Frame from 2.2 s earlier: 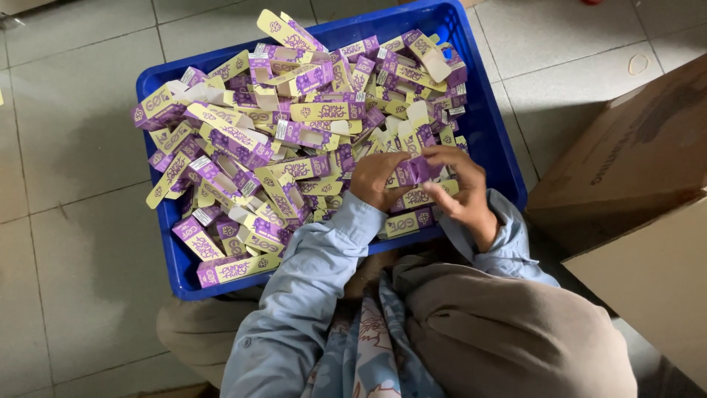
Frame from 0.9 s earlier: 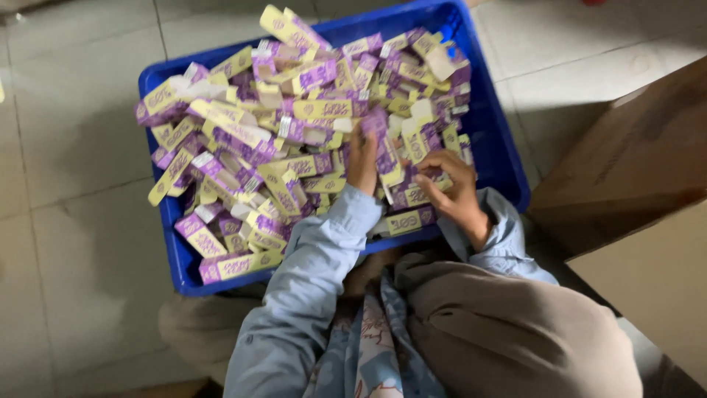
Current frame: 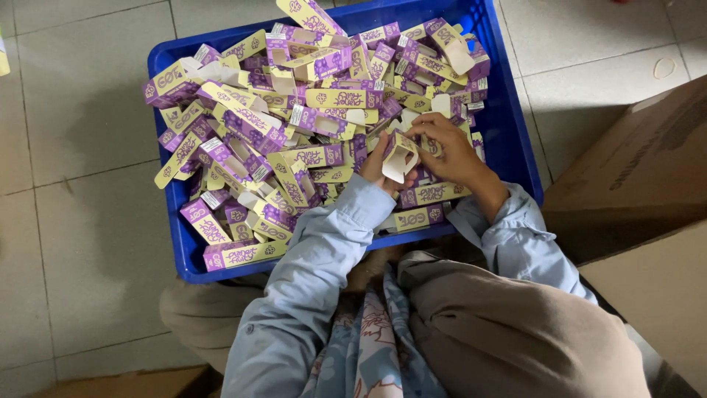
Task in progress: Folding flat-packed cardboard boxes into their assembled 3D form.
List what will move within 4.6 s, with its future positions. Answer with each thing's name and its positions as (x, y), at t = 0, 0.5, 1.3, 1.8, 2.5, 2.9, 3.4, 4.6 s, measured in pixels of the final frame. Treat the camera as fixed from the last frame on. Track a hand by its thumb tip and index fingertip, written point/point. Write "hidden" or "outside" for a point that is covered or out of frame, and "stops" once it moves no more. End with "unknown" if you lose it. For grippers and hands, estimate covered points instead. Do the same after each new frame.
purple and yellow carton: (400, 156) (403, 150) (410, 161) (415, 158) (407, 158) (413, 149) (329, 130) (289, 185)
left hand: (380, 130)/(408, 150) (386, 128)/(405, 138) (390, 133)/(409, 135) (393, 130)/(411, 135) (387, 129)/(405, 130) (387, 128)/(405, 127) (304, 110)/(293, 101) (427, 137)/(434, 132)
right hand: (416, 148)/(405, 135) (425, 149)/(425, 143) (406, 152)/(402, 120) (408, 154)/(401, 130) (399, 151)/(399, 126) (408, 148)/(409, 126) (475, 132)/(481, 123) (414, 162)/(416, 123)

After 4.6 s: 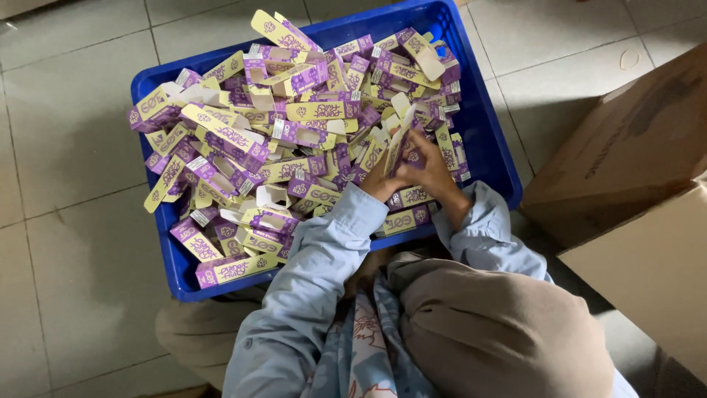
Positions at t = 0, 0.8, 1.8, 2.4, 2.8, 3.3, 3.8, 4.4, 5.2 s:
purple and yellow carton: (398, 144) (398, 149) (397, 144) (403, 150) (406, 154) (408, 157) (411, 167) (406, 162) (410, 169)
left hand: (403, 147)/(410, 142) (413, 168)/(397, 186) (404, 159)/(380, 137) (407, 165)/(393, 135) (404, 165)/(403, 142) (404, 170)/(393, 149) (408, 172)/(411, 154) (402, 173)/(407, 162) (403, 182)/(407, 165)
right hand: (393, 172)/(393, 135) (405, 152)/(415, 164) (389, 164)/(397, 137) (401, 159)/(413, 126) (403, 157)/(407, 148) (404, 160)/(415, 149) (415, 158)/(413, 162) (415, 165)/(409, 160) (406, 180)/(412, 160)

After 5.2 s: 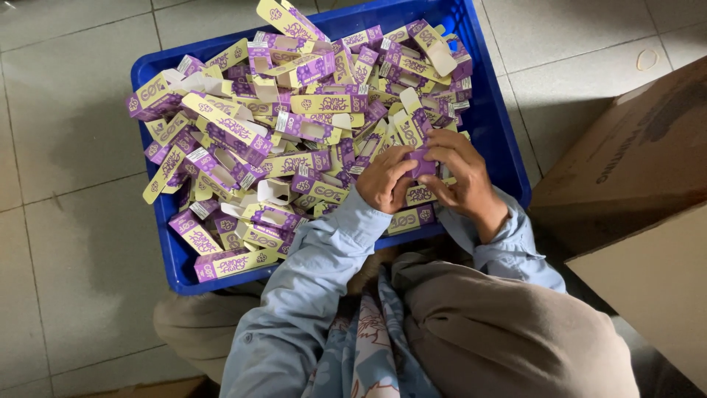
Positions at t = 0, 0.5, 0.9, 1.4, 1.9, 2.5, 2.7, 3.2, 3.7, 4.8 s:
purple and yellow carton: (421, 164) (421, 163) (421, 164) (417, 161) (419, 161) (418, 162) (420, 162) (418, 162) (396, 154) (414, 166)
left hand: (413, 176)/(417, 159) (412, 176)/(420, 159) (409, 175)/(420, 156) (407, 176)/(414, 150) (406, 174)/(412, 147) (408, 176)/(413, 149) (412, 173)/(418, 152) (415, 169)/(431, 165) (373, 139)/(385, 134) (391, 148)/(408, 157)
right hand: (417, 175)/(423, 154) (424, 171)/(428, 168) (424, 169)/(429, 164) (430, 160)/(424, 140) (427, 160)/(427, 149) (416, 172)/(420, 159) (421, 168)/(424, 164) (424, 169)/(443, 151) (422, 173)/(421, 160) (434, 147)/(424, 159)

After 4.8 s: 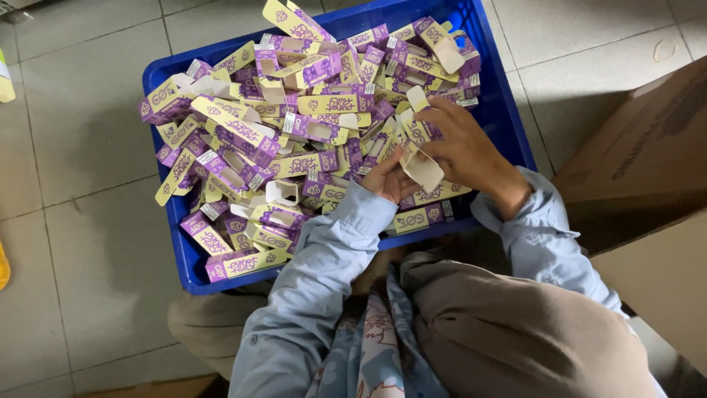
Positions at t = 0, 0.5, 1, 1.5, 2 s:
purple and yellow carton: (418, 164) (419, 169) (420, 178) (418, 171) (418, 161)
right hand: (437, 144)/(426, 157) (424, 138)/(419, 137) (424, 146)/(423, 147) (434, 155)/(428, 165) (427, 176)/(416, 141)

